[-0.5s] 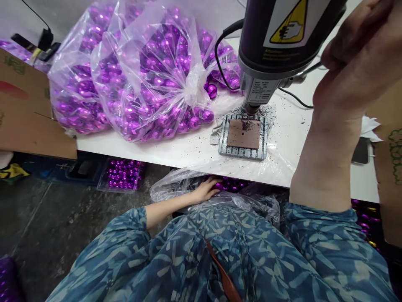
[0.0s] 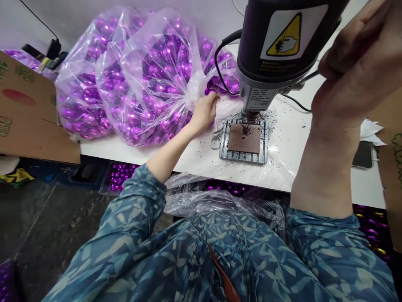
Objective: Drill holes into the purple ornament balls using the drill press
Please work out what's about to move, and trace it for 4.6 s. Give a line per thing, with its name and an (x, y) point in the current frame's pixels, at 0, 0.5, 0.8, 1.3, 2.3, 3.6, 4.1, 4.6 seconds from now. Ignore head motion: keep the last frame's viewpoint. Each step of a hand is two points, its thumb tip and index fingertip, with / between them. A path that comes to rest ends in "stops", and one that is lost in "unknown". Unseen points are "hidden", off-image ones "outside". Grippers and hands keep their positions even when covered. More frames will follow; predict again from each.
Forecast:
purple ornament ball: hidden (221, 91) (220, 93) (230, 127) (245, 133) (246, 133) (221, 195) hidden
left hand: (218, 106)/(220, 107) (219, 103)/(223, 96) (222, 101)/(222, 93) (231, 127)/(227, 122) (249, 142)/(245, 127) (249, 141)/(243, 127) (222, 201)/(225, 193) (222, 110)/(224, 114)

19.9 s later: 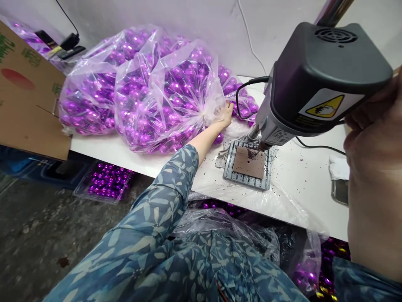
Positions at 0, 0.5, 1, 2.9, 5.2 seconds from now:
drill press lever with red knob: hidden hidden (335, 127) (337, 124) (327, 143)
purple ornament ball: hidden (230, 109) (225, 151) (239, 157) (250, 158)

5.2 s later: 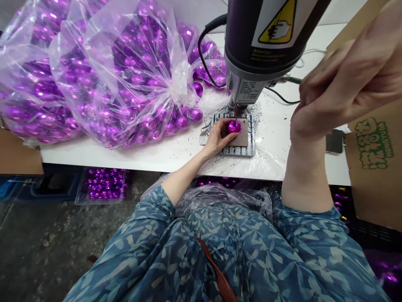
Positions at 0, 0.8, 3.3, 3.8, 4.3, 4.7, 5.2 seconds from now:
drill press lever with red knob: (298, 81) (289, 91) hidden (314, 49) stops
purple ornament ball: hidden hidden hidden (203, 77) (203, 107) (223, 124) (230, 126)
left hand: (239, 134)/(233, 122) (239, 133)/(233, 122) (214, 161)/(219, 158) (207, 84)/(207, 80) (198, 101)/(203, 98) (225, 127)/(223, 115) (233, 134)/(231, 120)
right hand: (373, 27)/(296, 58) (317, 104)/(298, 115) unknown

